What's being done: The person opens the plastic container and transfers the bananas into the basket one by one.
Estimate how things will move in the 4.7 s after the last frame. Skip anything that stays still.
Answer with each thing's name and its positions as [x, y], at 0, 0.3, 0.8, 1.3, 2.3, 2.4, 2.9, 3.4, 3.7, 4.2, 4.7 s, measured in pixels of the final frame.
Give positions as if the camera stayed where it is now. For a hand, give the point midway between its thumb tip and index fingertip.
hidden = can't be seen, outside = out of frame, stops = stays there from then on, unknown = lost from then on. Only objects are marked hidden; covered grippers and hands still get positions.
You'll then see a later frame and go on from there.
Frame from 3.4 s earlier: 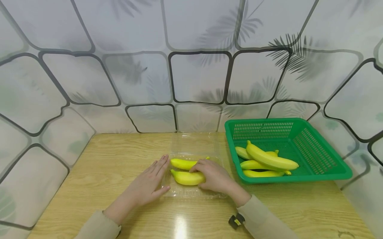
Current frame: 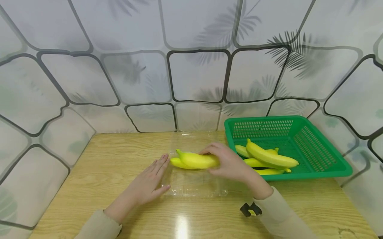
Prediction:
yellow banana with green stem: [198, 161] [202, 156] [211, 151] [222, 147] [244, 145] [247, 145] [259, 144] [266, 145] [269, 146] [272, 148] [273, 147]
right hand: [204, 162] [207, 157] [216, 153] [226, 149] [247, 148] [249, 148] [261, 148] [268, 148] [271, 148] [273, 148] [275, 148]

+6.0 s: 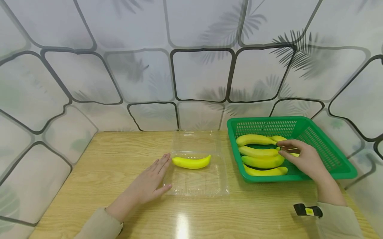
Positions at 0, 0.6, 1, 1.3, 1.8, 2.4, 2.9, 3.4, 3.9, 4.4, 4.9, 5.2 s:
right hand: [278, 148] [271, 147] [263, 145] [258, 143] [247, 143] [238, 145] [230, 150] [221, 154] [212, 159] [203, 162] [195, 163] [194, 164]

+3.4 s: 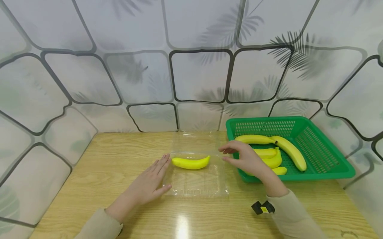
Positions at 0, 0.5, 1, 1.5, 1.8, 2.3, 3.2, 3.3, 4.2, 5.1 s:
slender bright yellow banana: [191, 164] [191, 164] [191, 164] [191, 164] [191, 164] [191, 164] [190, 165] [190, 165] [191, 171] [191, 172]
right hand: [220, 154] [211, 159] [202, 162] [194, 163] [193, 164] [191, 162] [189, 163] [190, 163] [189, 170] [189, 173]

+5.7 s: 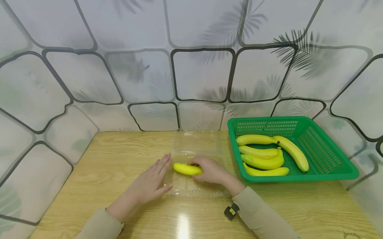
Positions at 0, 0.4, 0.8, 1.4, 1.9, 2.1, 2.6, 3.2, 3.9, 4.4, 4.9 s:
slender bright yellow banana: [192, 171] [192, 169] [192, 167] [192, 165] [193, 162] [194, 162] [194, 160] [198, 157] [207, 153] [215, 150] [225, 147]
right hand: [190, 171] [190, 170] [189, 167] [189, 165] [192, 163] [193, 162] [194, 161] [198, 157] [207, 153] [215, 150] [223, 148]

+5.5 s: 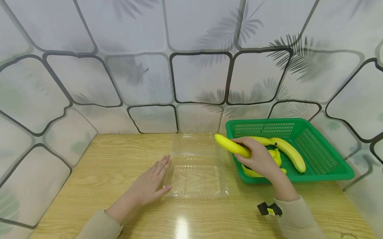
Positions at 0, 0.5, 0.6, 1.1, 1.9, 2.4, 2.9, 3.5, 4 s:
slender bright yellow banana: [234, 147] [241, 148] [243, 148] [251, 149] [261, 150] [266, 151] [267, 153] stops
right hand: [233, 147] [240, 147] [241, 148] [249, 149] [261, 151] [265, 152] [266, 154] stops

